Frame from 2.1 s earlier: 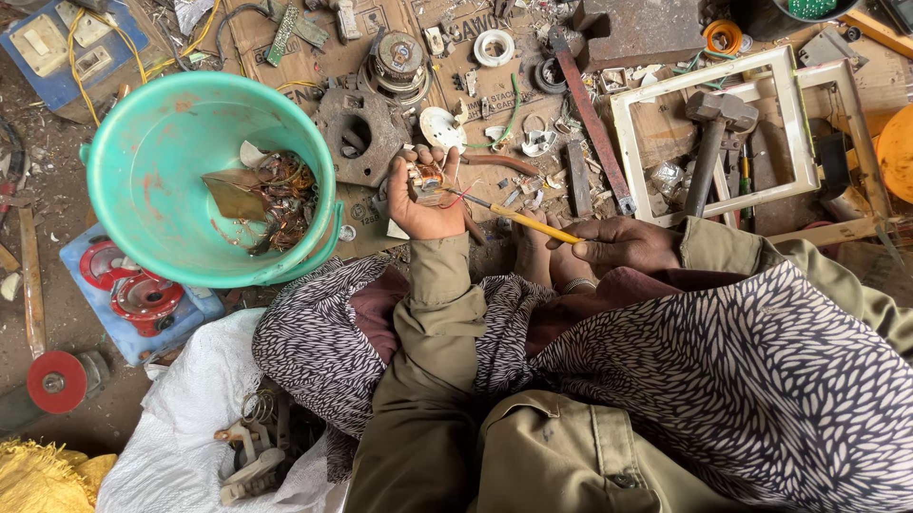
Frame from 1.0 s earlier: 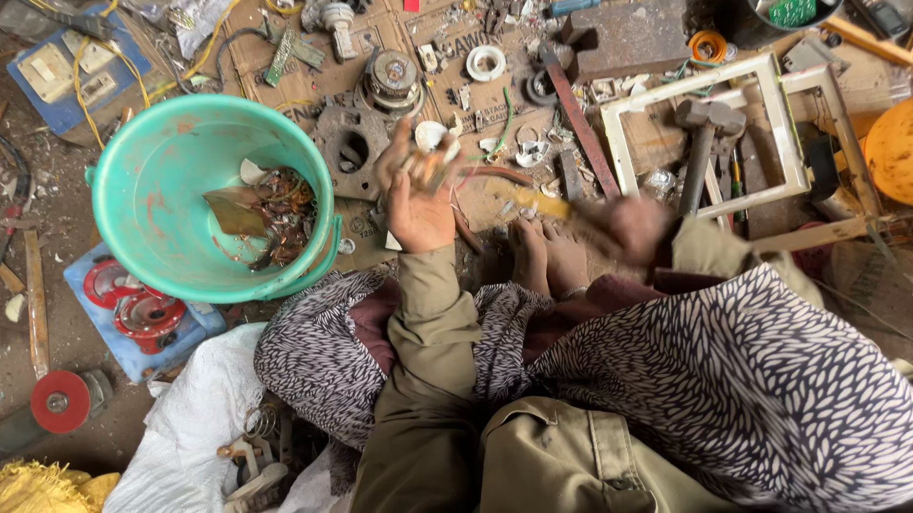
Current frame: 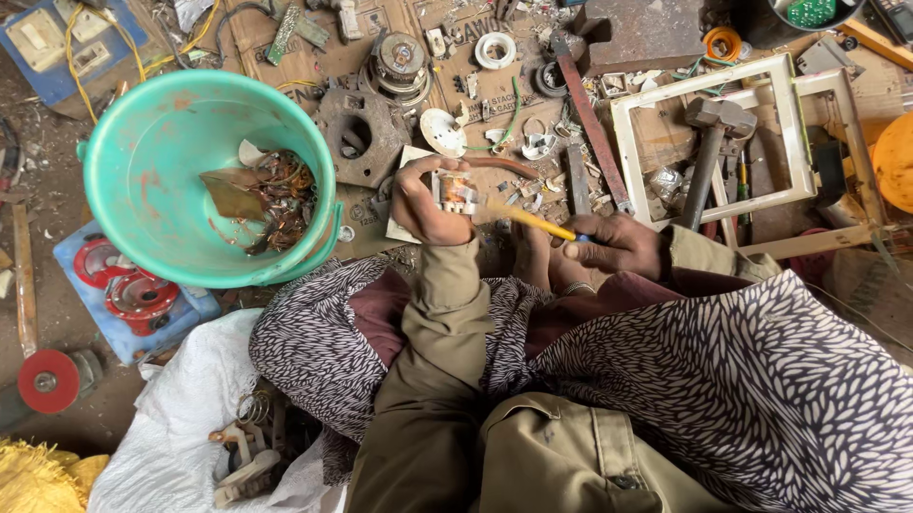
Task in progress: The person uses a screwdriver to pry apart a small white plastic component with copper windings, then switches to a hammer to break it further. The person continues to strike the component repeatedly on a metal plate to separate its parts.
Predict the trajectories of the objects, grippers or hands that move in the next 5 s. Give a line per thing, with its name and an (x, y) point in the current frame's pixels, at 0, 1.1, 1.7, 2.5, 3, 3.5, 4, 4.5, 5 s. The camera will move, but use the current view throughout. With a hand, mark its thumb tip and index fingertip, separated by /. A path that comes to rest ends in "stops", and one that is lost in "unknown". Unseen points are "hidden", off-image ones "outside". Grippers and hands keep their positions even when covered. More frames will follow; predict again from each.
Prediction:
yellow screwdriver with blue handle: (553, 229) (516, 134) (548, 214) (551, 193) (541, 214) (530, 218) (552, 207) (557, 205) (544, 221)
small white component with copper windings: (455, 191) (476, 195) (421, 194) (433, 181) (431, 196) (428, 197) (423, 199) (436, 196) (442, 199)
left hand: (400, 183)/(433, 166) (427, 162)/(453, 163) (382, 185)/(350, 147) (442, 168)/(433, 145) (418, 179)/(416, 148) (361, 192)/(399, 163) (425, 184)/(440, 170) (370, 158)/(432, 160) (362, 164)/(443, 165)
right hand: (572, 249)/(568, 248) (546, 199)/(561, 151) (594, 238)/(572, 209) (595, 212)/(560, 202) (578, 242)/(555, 212) (569, 302)/(553, 228) (607, 227)/(573, 206) (621, 257)/(573, 202) (625, 275)/(562, 208)

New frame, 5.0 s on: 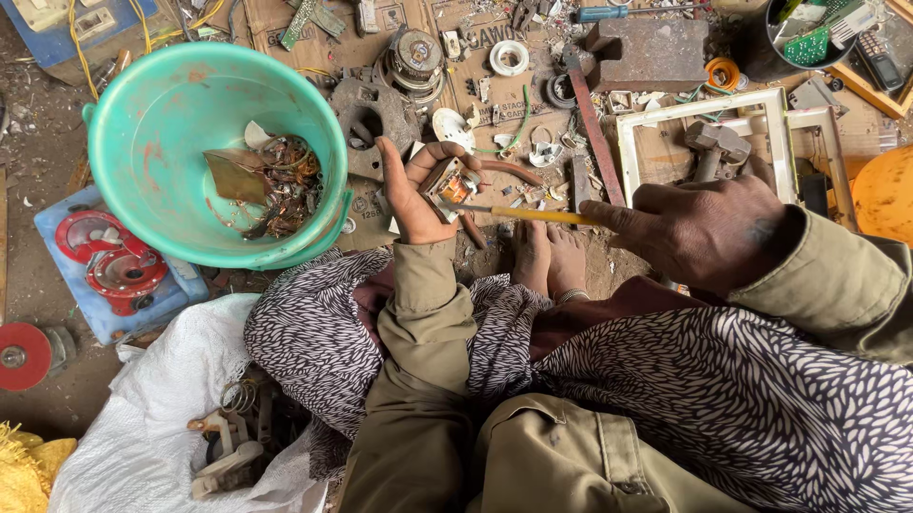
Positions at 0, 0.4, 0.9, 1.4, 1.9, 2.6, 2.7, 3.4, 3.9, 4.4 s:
yellow screwdriver with blue handle: (556, 217) (569, 206) (574, 212) (572, 218) (558, 221) (547, 229) (547, 235) (540, 226) stops
small white component with copper windings: (451, 188) (460, 196) (468, 201) (471, 207) (447, 182) (428, 179) (424, 180) (422, 176) (412, 175) (412, 167)
left hand: (373, 144)/(455, 154) (394, 137)/(471, 163) (424, 139)/(484, 177) (428, 133)/(494, 178) (375, 147)/(444, 149) (347, 175)/(408, 148) (344, 179)/(403, 149) (356, 180)/(400, 154) (357, 181)/(395, 154) (368, 171)/(388, 152)
right hand: (632, 276)/(576, 204) (641, 254)/(588, 186) (617, 299)/(602, 192) (579, 249)/(546, 212) (617, 254)/(577, 214) (604, 260)/(571, 235) (597, 260)/(567, 239) (599, 254)/(573, 225) (595, 251)/(574, 256) (592, 257)/(592, 267)

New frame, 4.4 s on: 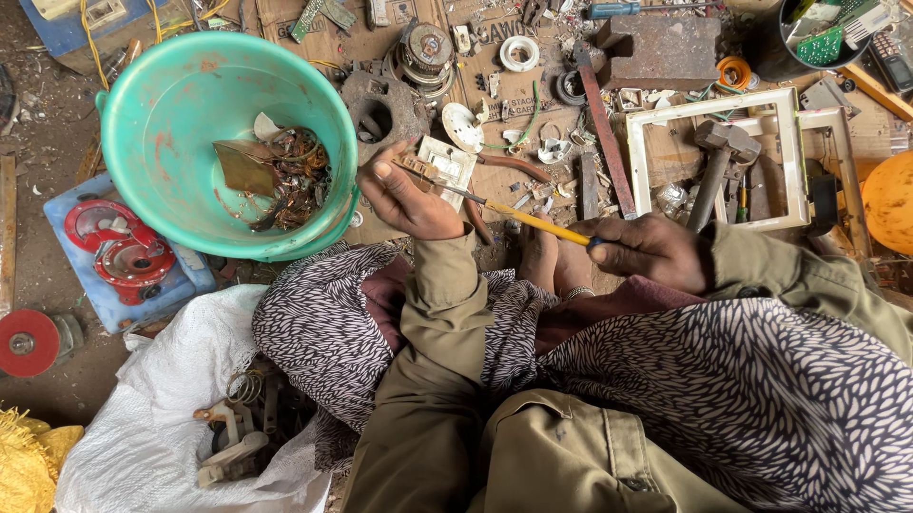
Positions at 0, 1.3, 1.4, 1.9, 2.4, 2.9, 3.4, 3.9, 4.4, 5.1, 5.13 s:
yellow screwdriver with blue handle: (549, 228) (554, 218) (548, 221) (546, 230) (543, 230) (551, 219) (570, 216) (561, 216) (568, 207) (543, 221) (543, 215)
small white component with copper windings: (419, 168) (416, 173) (421, 176) (422, 179) (422, 179) (429, 180) (438, 192) (446, 190) (451, 196) (444, 182) (443, 181)
left hand: (376, 171)/(396, 152) (344, 155)/(397, 147) (345, 158)/(404, 150) (348, 164)/(401, 150) (350, 163)/(403, 152) (353, 167)/(409, 150) (357, 160)/(424, 155) (376, 157)/(441, 159) (380, 154)/(448, 162) (366, 173)/(420, 149) (366, 174)/(420, 149)
right hand: (598, 259)/(599, 270) (601, 248)/(578, 211) (596, 252)/(573, 218) (587, 255)/(561, 232) (588, 259)/(561, 229) (592, 236)/(563, 213) (619, 274)/(598, 200) (592, 318)/(612, 196) (608, 223)/(589, 208) (592, 234)/(585, 240) (594, 235)/(586, 236)

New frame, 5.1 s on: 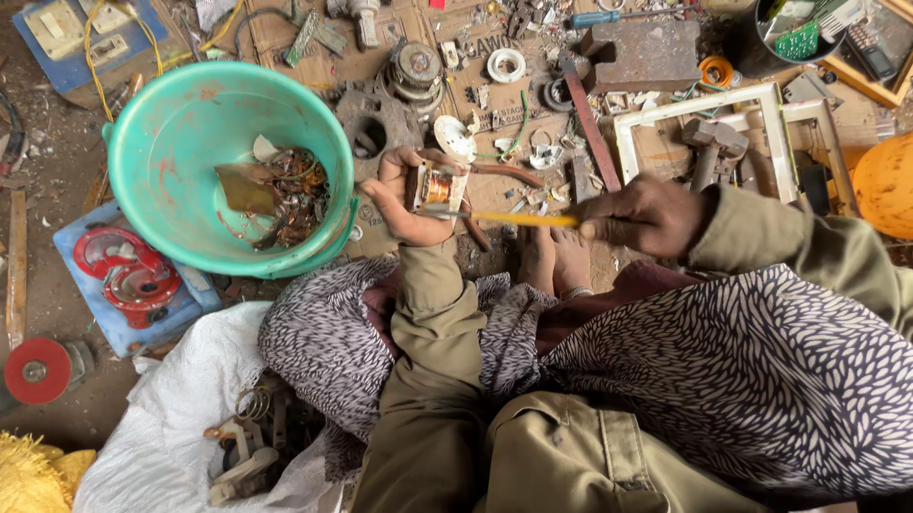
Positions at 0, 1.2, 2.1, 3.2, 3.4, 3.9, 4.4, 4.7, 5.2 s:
yellow screwdriver with blue handle: (539, 219) (572, 217) (549, 217) (576, 221) (575, 203) (574, 199) (566, 197) (576, 200) (566, 209)
small white component with copper windings: (439, 190) (446, 199) (429, 201) (429, 188) (432, 192) (451, 197) (459, 188) (422, 179) (419, 185)
left hand: (363, 185)/(416, 159) (360, 175)/(437, 160) (351, 211)/(411, 171) (338, 189)/(403, 151) (348, 189)/(411, 155) (373, 175)/(445, 161) (451, 154)/(459, 162) (357, 164)/(407, 146) (357, 185)/(388, 158)
right hand: (589, 236)/(582, 238) (643, 246)/(610, 202) (617, 227)/(586, 208) (630, 271)/(607, 198) (638, 246)/(620, 189) (633, 240)/(611, 198) (616, 230)/(595, 198) (631, 242)/(612, 199) (628, 248)/(614, 209)

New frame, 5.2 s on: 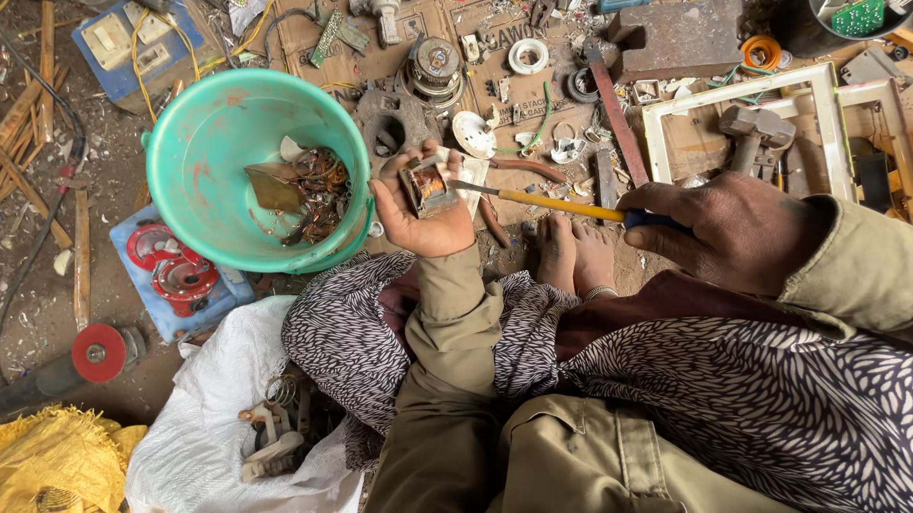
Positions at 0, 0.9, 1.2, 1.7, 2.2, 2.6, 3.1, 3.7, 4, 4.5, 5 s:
yellow screwdriver with blue handle: (573, 208) (563, 231) (564, 226) (558, 231) (561, 237) (554, 236) (555, 192) (583, 217) (579, 204) (579, 205) (582, 225)
small white component with copper windings: (429, 185) (421, 186) (420, 184) (414, 191) (410, 188) (408, 187) (456, 173) (441, 186) (445, 188) (465, 197) (471, 203)
left hand: (370, 187)/(399, 160) (377, 193)/(387, 171) (378, 193)/(392, 171) (382, 207)/(392, 184) (373, 207)/(388, 180) (382, 204)/(386, 180) (404, 184)/(409, 150) (373, 164)/(423, 147) (381, 161)/(439, 152) (430, 148)/(481, 165) (446, 152)/(486, 174)
right hand: (636, 248)/(624, 208) (632, 250)/(617, 227) (628, 248)/(612, 230) (612, 255)/(599, 248) (620, 261)/(604, 255) (619, 259)/(599, 245) (598, 237)/(591, 207) (646, 237)/(639, 186) (642, 229)/(640, 185) (657, 225)/(627, 182) (630, 248)/(609, 229)

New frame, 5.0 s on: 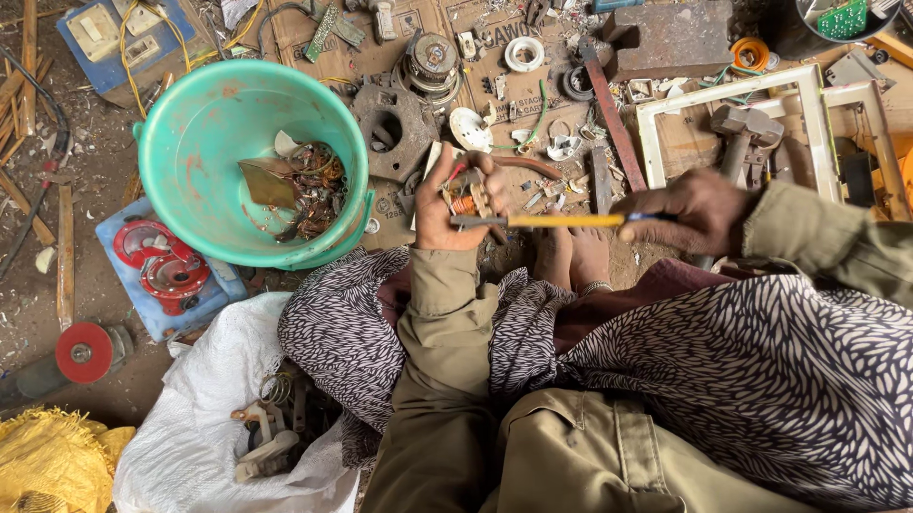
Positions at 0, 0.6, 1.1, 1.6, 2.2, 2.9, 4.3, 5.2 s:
yellow screwdriver with blue handle: (578, 221) (615, 178) (610, 179) (561, 200) (584, 179) (585, 197) (562, 203) (554, 205)
small white component with copper windings: (466, 198) (470, 196) (502, 219) (467, 188) (449, 170) (462, 182) (502, 193) (470, 181)
left hand: (441, 146)/(482, 169) (417, 156)/(479, 167) (468, 165)/(523, 203) (400, 175)/(467, 159) (394, 154)/(439, 133) (411, 147)/(471, 148) (459, 151)/(510, 157) (390, 180)/(458, 152)
right hand: (626, 244)/(605, 225) (679, 203)/(673, 172) (672, 195)/(658, 165) (598, 267)/(580, 204) (638, 210)/(631, 180) (643, 223)/(625, 194) (619, 220)/(608, 200) (605, 235)/(595, 209)

